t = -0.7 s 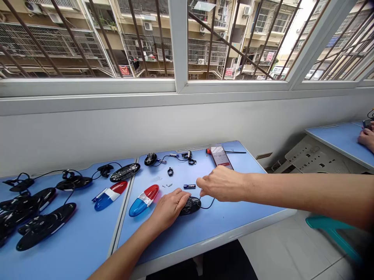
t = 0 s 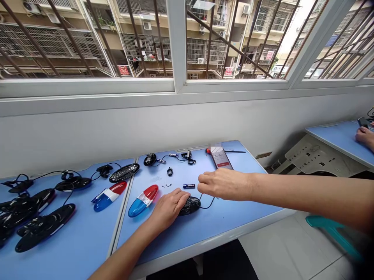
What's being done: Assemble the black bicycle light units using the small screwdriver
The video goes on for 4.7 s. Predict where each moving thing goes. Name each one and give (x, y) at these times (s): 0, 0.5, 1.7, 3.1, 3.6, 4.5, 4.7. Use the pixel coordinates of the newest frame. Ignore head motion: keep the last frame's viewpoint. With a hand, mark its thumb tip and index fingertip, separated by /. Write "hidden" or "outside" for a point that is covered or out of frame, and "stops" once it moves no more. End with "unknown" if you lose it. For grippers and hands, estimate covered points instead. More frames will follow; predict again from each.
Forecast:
black oval bicycle light base with cable: (189, 205) (189, 205) (189, 204) (179, 195) (184, 195) (184, 192) (188, 194)
small red-handled screwdriver: (202, 195) (201, 195) (203, 186) hidden hidden hidden (228, 177)
left hand: (186, 194)/(191, 199) (186, 194)/(191, 199) (186, 194)/(191, 198) (180, 194)/(173, 178) (187, 194)/(171, 185) (186, 204)/(183, 182) (184, 210)/(189, 184)
right hand: (214, 184)/(207, 191) (213, 184)/(208, 191) (210, 180)/(212, 183) (212, 190)/(208, 191) (209, 181)/(207, 181) (204, 180)/(202, 184) (203, 178)/(201, 182)

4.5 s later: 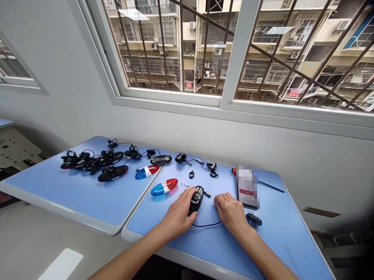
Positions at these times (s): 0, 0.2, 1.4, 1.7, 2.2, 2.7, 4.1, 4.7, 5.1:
small red-handled screwdriver: hidden (249, 212) (249, 212) (244, 214) (230, 207) (228, 209) (227, 197) (222, 196) (220, 197)
left hand: (193, 213)/(198, 191) (190, 217)/(203, 195) (186, 209)/(204, 194) stops
right hand: (219, 200)/(216, 203) (218, 197)/(215, 200) (213, 197)/(205, 198) (229, 191)/(222, 182) (224, 184)/(224, 193) (221, 188)/(222, 197) (225, 191)/(224, 194) (216, 190)/(225, 191) (215, 192)/(222, 192)

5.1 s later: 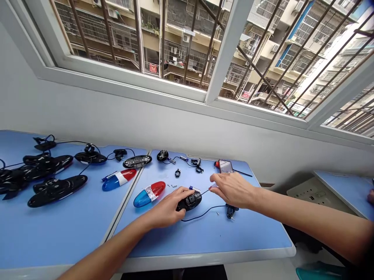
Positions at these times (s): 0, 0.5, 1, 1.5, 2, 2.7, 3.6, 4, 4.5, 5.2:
black oval bicycle light base with cable: (190, 201) (190, 202) (190, 202) (190, 202) (191, 203) (189, 206) (186, 211) (182, 208) (181, 208) (185, 208)
small red-handled screwdriver: (209, 190) (210, 191) (210, 190) (209, 189) (211, 189) (239, 217) stops
left hand: (181, 211)/(198, 192) (181, 211)/(198, 192) (182, 211)/(197, 193) (181, 211)/(198, 193) (182, 211)/(199, 194) (184, 205)/(192, 195) (191, 213)/(187, 197) (187, 213)/(180, 187) (178, 215)/(177, 193) (177, 219)/(178, 200)
right hand: (211, 188)/(215, 186) (213, 190)/(213, 188) (213, 188)/(217, 187) (211, 187)/(210, 187) (215, 182)/(213, 186) (234, 211)/(232, 209) (240, 210)/(233, 205) (223, 211)/(218, 213) (229, 208)/(221, 211) (226, 211)/(220, 212)

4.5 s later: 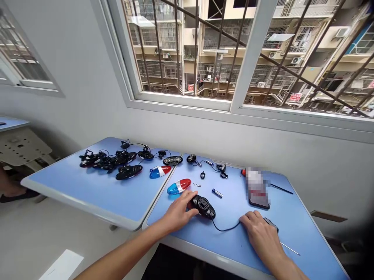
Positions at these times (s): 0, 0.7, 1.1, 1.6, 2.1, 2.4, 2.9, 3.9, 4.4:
small black ring mounting clamp: (203, 175) (203, 175) (203, 175) (202, 173) (205, 188) (201, 191) (196, 181) (201, 197) (202, 200)
left hand: (199, 211)/(200, 192) (198, 215)/(200, 198) (202, 172)/(201, 170) (203, 173)/(202, 172) (207, 191)/(210, 188) (205, 195)/(208, 194) (202, 179)/(204, 182) (203, 201)/(204, 202) (203, 203)/(207, 203)
right hand: (255, 222)/(245, 224) (251, 224)/(244, 224) (235, 189)/(229, 192) (227, 191)/(222, 194) (222, 193)/(219, 195) (220, 194)/(217, 197) (220, 195)/(216, 197) (217, 201)/(213, 203) (218, 228)/(211, 231)

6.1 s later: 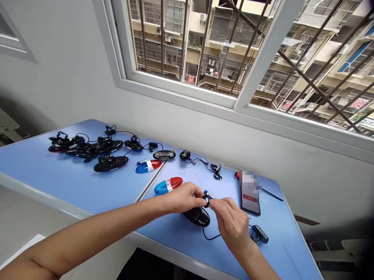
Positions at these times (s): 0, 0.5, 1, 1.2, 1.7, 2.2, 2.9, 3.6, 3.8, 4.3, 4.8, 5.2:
small black ring mounting clamp: (207, 201) (207, 202) (207, 206) (208, 207) (206, 208) (208, 207) (203, 202) (200, 202) (199, 201) (199, 196) (199, 204) (197, 206)
left hand: (207, 204)/(199, 208) (211, 209)/(204, 212) (211, 215)/(204, 214) (212, 215)/(205, 214) (211, 217)/(205, 215) (214, 216)/(206, 212) (212, 210)/(202, 207) (207, 212)/(198, 209) (206, 211)/(197, 208) (201, 202)/(199, 202) (186, 212)/(194, 203) (187, 212)/(193, 205)
right hand: (217, 207)/(208, 203) (219, 207)/(208, 206) (218, 207)/(208, 211) (219, 209)/(209, 212) (214, 205)/(209, 212) (213, 202)/(209, 207) (208, 203)/(203, 204) (206, 207)/(200, 206) (204, 205)/(198, 205) (204, 200)/(199, 202) (203, 206)/(198, 208) (203, 205)/(198, 209)

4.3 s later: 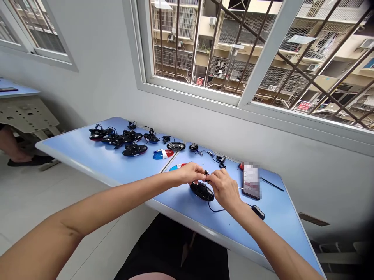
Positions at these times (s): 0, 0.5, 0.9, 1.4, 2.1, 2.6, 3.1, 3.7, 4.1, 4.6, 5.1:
small red-handled screwdriver: hidden hidden hidden (237, 193) (237, 193) (228, 189) (219, 186) (218, 183) (214, 182) (222, 185) (220, 188)
small black ring mounting clamp: (206, 176) (206, 183) (204, 184) (202, 188) (205, 184) (206, 185) (206, 186) (205, 187) (206, 188) (209, 189) (211, 192)
left hand: (208, 179)/(206, 180) (195, 189)/(202, 183) (196, 189)/(201, 184) (195, 190)/(202, 185) (202, 187)/(205, 187) (203, 189)/(206, 188) (203, 190)/(206, 189) (202, 190)/(206, 189) (203, 191)/(205, 192) (205, 193)/(208, 191) (206, 194)/(210, 192)
right hand: (210, 180)/(206, 181) (209, 185)/(205, 186) (209, 184)/(205, 187) (208, 187)/(205, 192) (209, 190)/(203, 187) (235, 181)/(232, 190) (222, 179)/(222, 187) (216, 172)/(223, 184) (213, 175)/(216, 178) (220, 182)/(232, 188) (218, 184)/(227, 190)

